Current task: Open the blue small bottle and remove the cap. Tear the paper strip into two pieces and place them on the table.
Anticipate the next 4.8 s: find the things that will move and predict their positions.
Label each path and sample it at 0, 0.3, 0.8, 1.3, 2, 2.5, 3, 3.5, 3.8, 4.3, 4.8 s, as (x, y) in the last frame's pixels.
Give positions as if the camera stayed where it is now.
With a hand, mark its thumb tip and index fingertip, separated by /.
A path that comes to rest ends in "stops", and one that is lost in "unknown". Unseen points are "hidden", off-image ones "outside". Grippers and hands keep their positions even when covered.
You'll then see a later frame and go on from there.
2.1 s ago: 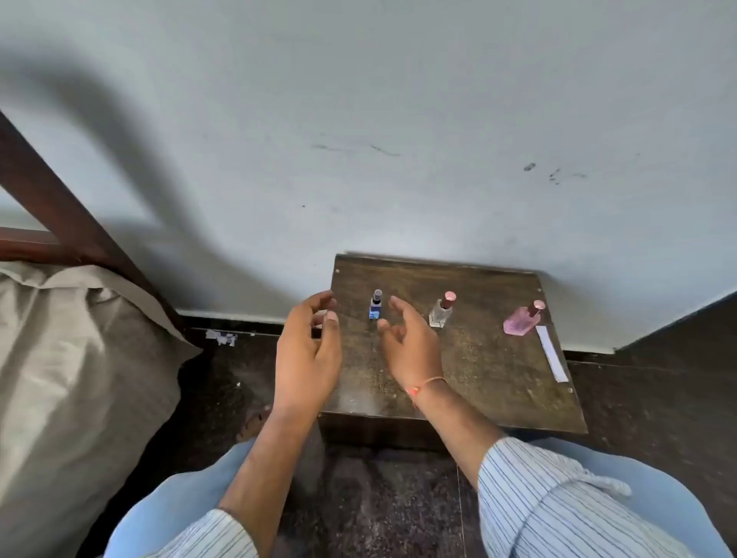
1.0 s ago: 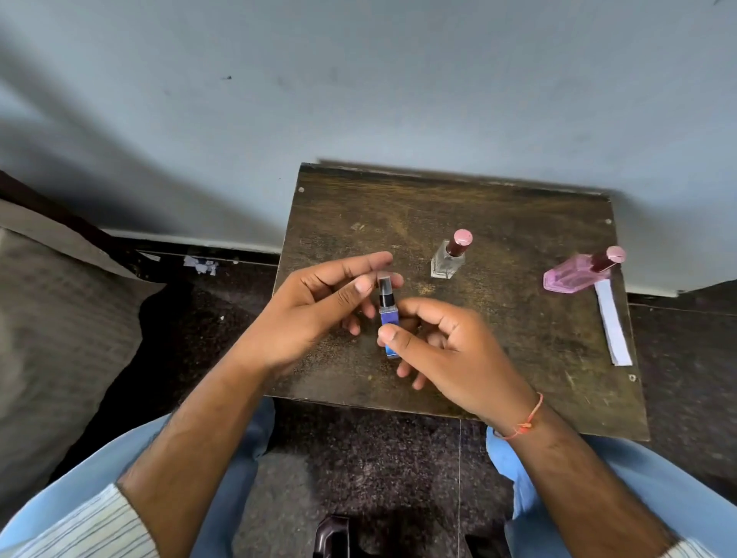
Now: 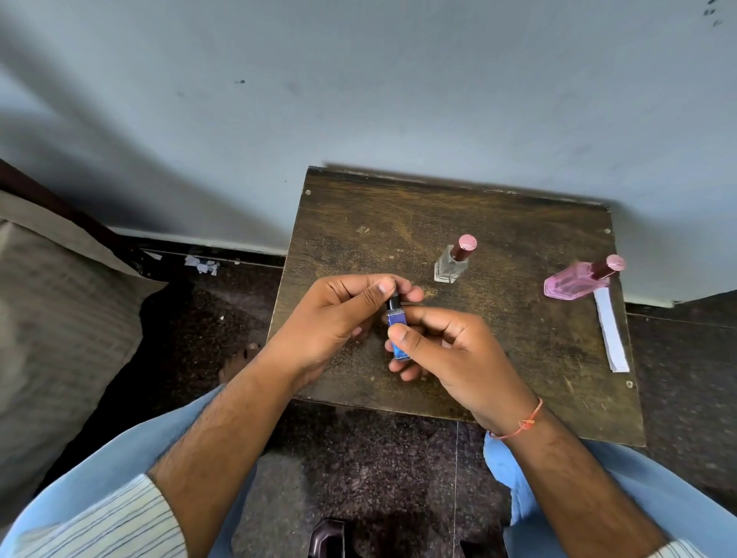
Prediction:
small blue spray bottle: (397, 323) (403, 318) (409, 330) (413, 322) (407, 329) stops
small clear plastic cap: (393, 289) (399, 287) (375, 260) (354, 235) (347, 241) hidden hidden hidden hidden hidden hidden
folded stack of white paper strips: (611, 330) (611, 330) (611, 330) (611, 330) (611, 330) (611, 330) (611, 330) (620, 321) (689, 262) (509, 272) (459, 275)
left hand: (384, 285)/(407, 291) (389, 282)/(411, 288) (357, 227)/(378, 231) (358, 236)/(351, 220) (347, 243)/(348, 224) (364, 227)/(357, 210) (361, 202)/(369, 210) (366, 200)/(377, 206) (362, 201)/(376, 205) (391, 216)/(399, 221) (430, 279)/(433, 271)
right hand: (397, 330)/(386, 321) (401, 327)/(394, 307) (406, 339)/(406, 318) (408, 338)/(410, 317) (404, 343)/(409, 320) (403, 349)/(406, 320) (567, 349)/(579, 350) (613, 332)/(627, 323) (670, 280)/(689, 270) (500, 307)/(518, 285) (456, 301)/(469, 286)

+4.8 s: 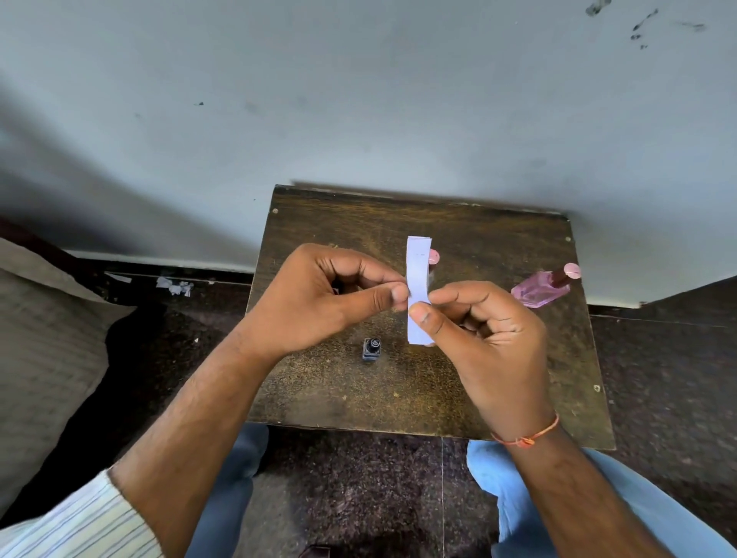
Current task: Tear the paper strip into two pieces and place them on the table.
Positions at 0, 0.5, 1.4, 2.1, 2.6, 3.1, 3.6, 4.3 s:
folded stack of white paper strips: (419, 290) (413, 272) (421, 278) (438, 276) (446, 271) (445, 268) stops
left hand: (393, 295)/(397, 286) (404, 286)/(401, 276) (409, 289)/(404, 269) (406, 312)/(409, 282) (411, 328)/(409, 291) (412, 326)/(411, 292) (414, 335)/(420, 283) (418, 330)/(422, 278)
right hand: (419, 316)/(431, 301) (417, 311)/(423, 293) (431, 310)/(422, 300) (430, 313)/(425, 311) (434, 309)/(431, 307) stops

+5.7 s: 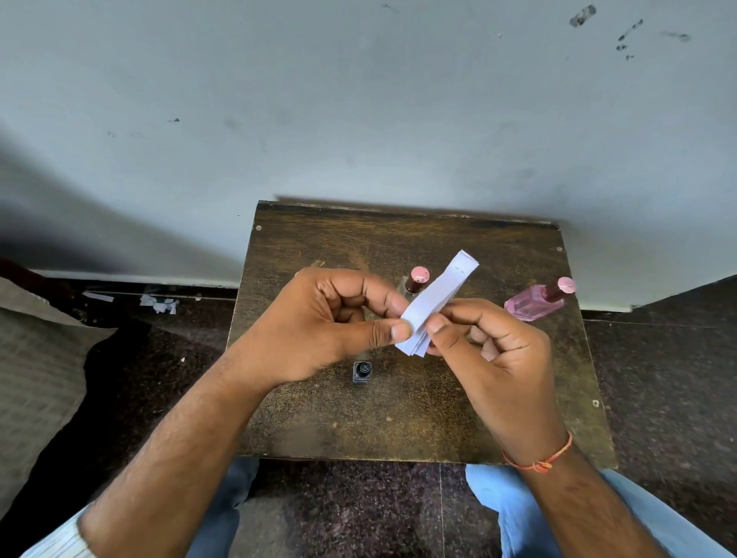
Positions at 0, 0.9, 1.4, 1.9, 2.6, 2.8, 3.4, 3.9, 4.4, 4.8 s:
folded stack of white paper strips: (436, 300) (429, 326) (412, 353) (408, 358) (426, 357) (425, 357) (459, 325) (518, 394) (566, 366) (565, 366)
single white paper strip: hidden hidden hidden hidden (386, 355) (384, 357) (375, 350) (344, 305) (339, 299) (352, 292)
left hand: (399, 330)/(407, 313) (406, 320)/(398, 373) (400, 324)/(415, 354) (419, 334)/(421, 348) (438, 316)/(437, 333) (436, 319)/(434, 334) (428, 315)/(424, 328) (365, 264)/(369, 264) (355, 261)/(344, 249) (348, 293)/(350, 247)
right hand: (436, 323)/(431, 315) (445, 318)/(432, 317) (431, 327)/(418, 338) (449, 325)/(451, 347) (454, 322)/(458, 354) (455, 321)/(456, 350) (470, 313)/(481, 345) (506, 367)/(506, 386) (558, 347)/(563, 359) (561, 338)/(588, 348)

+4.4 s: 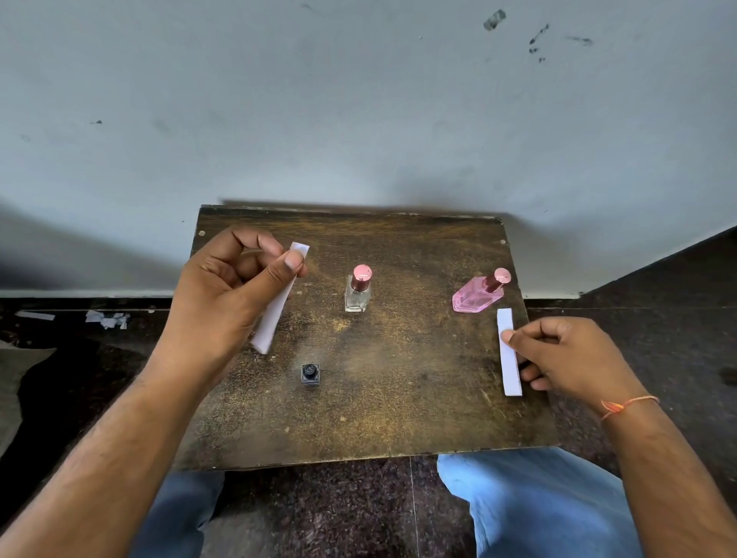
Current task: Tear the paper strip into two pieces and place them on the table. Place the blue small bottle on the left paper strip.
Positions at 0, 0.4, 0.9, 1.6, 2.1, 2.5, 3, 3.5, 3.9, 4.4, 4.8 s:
small blue spray bottle: (310, 374) (310, 374) (310, 374) (319, 364) (349, 351) (377, 350) (376, 345) (397, 335) (382, 337) (395, 344) (400, 342)
folded stack of white paper strips: (509, 352) (508, 353) (490, 353) stops
single white paper strip: (278, 301) (292, 294) (304, 290) (290, 287) (293, 292) (311, 301) (331, 320) (344, 344) (330, 346) (344, 361) (342, 360)
left hand: (292, 262)/(280, 250) (287, 295)/(288, 248) (297, 333)/(296, 243) (289, 338)/(283, 240) (288, 346)/(285, 241) (303, 353)/(303, 249) (321, 374)/(321, 264) (335, 384)/(332, 277) (328, 352)/(333, 349) (339, 356)/(345, 364) (337, 356)/(346, 362)
right hand: (502, 335)/(508, 345) (505, 326)/(528, 334) (367, 388)/(369, 351) (323, 361)/(311, 342) (356, 322)/(319, 347) (371, 303)/(363, 359) (375, 304)/(373, 356) (352, 328)/(352, 333) (337, 324)/(337, 339) (368, 309)/(360, 292) (378, 306)/(367, 285)

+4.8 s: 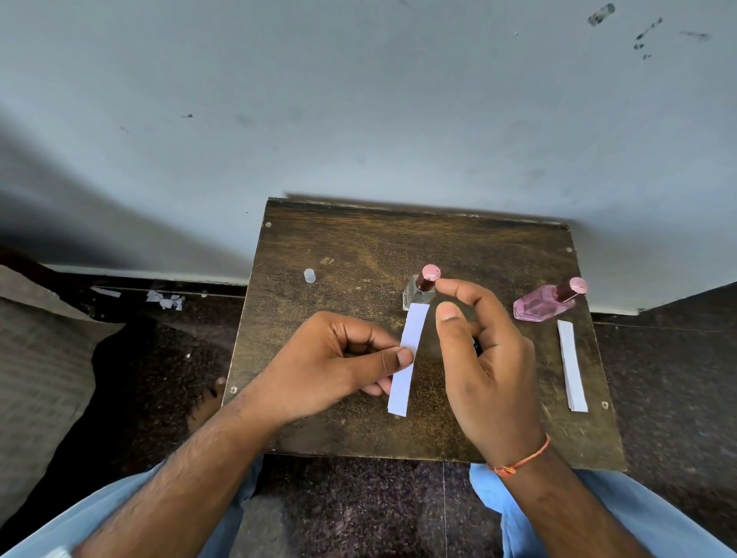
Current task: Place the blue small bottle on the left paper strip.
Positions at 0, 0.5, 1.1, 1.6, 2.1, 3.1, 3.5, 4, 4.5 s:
small blue spray bottle: (476, 346) hidden hidden hidden (453, 327) (422, 371) (422, 375) (424, 379) (416, 358)
small clear plastic cap: (310, 276) (310, 276) (310, 276) (310, 276) (310, 276) (310, 276) (310, 276) (310, 271) (368, 288)
single white paper strip: (408, 359) (408, 359) (407, 358) (404, 360) (374, 328) (342, 340) (337, 343) stops
left hand: (404, 354)/(410, 361) (403, 354)/(408, 363) (403, 355)/(408, 361) (402, 354)/(406, 362) (370, 329)/(376, 336) (342, 339)/(331, 341) (339, 326)/(316, 314) (314, 272)/(309, 257) (363, 298)/(363, 287)
right hand: (454, 308)/(439, 286) (453, 308)/(435, 304) (451, 312)/(430, 298) (451, 314)/(427, 303) (442, 330)/(443, 329) (424, 383)/(424, 363) (422, 392)/(424, 365) (422, 396)/(426, 371) (418, 378)/(424, 361)

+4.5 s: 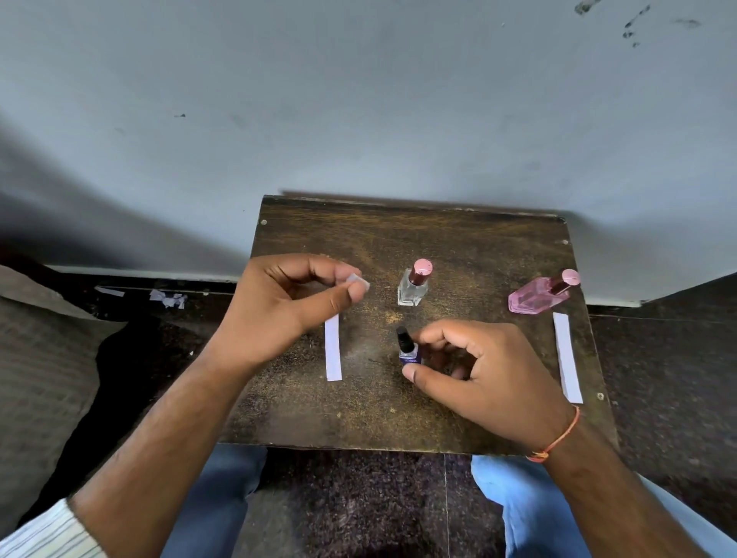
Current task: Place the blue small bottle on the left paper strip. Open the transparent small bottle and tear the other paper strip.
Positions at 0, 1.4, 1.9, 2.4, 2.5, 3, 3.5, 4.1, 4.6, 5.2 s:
small blue spray bottle: (409, 352) (394, 353) (373, 316) (340, 298) (335, 296) (328, 295) stops
small clear plastic cap: (358, 283) (376, 333) (382, 298) (348, 281) (341, 282) (328, 282) stops
single white paper strip: (333, 342) (333, 342) (333, 342) (333, 342) (333, 342) (333, 342) (315, 338) (323, 334) (320, 352) hidden
left hand: (354, 293)/(355, 282) (373, 345)/(375, 330) (335, 346)/(328, 305) (335, 368)/(337, 315) (334, 368)/(338, 314) (330, 368)/(339, 317) (331, 360)/(337, 343) (339, 358)/(335, 352) (359, 357)/(340, 362) (407, 326)/(390, 343)
right hand: (411, 371)/(416, 354) (397, 364)/(397, 348) (383, 330)/(385, 309) (354, 303)/(356, 284) (348, 303)/(349, 282) (337, 303)/(338, 281) (341, 306)/(346, 273) (351, 316)/(355, 306) (419, 288)/(454, 296) (411, 310)/(417, 284)

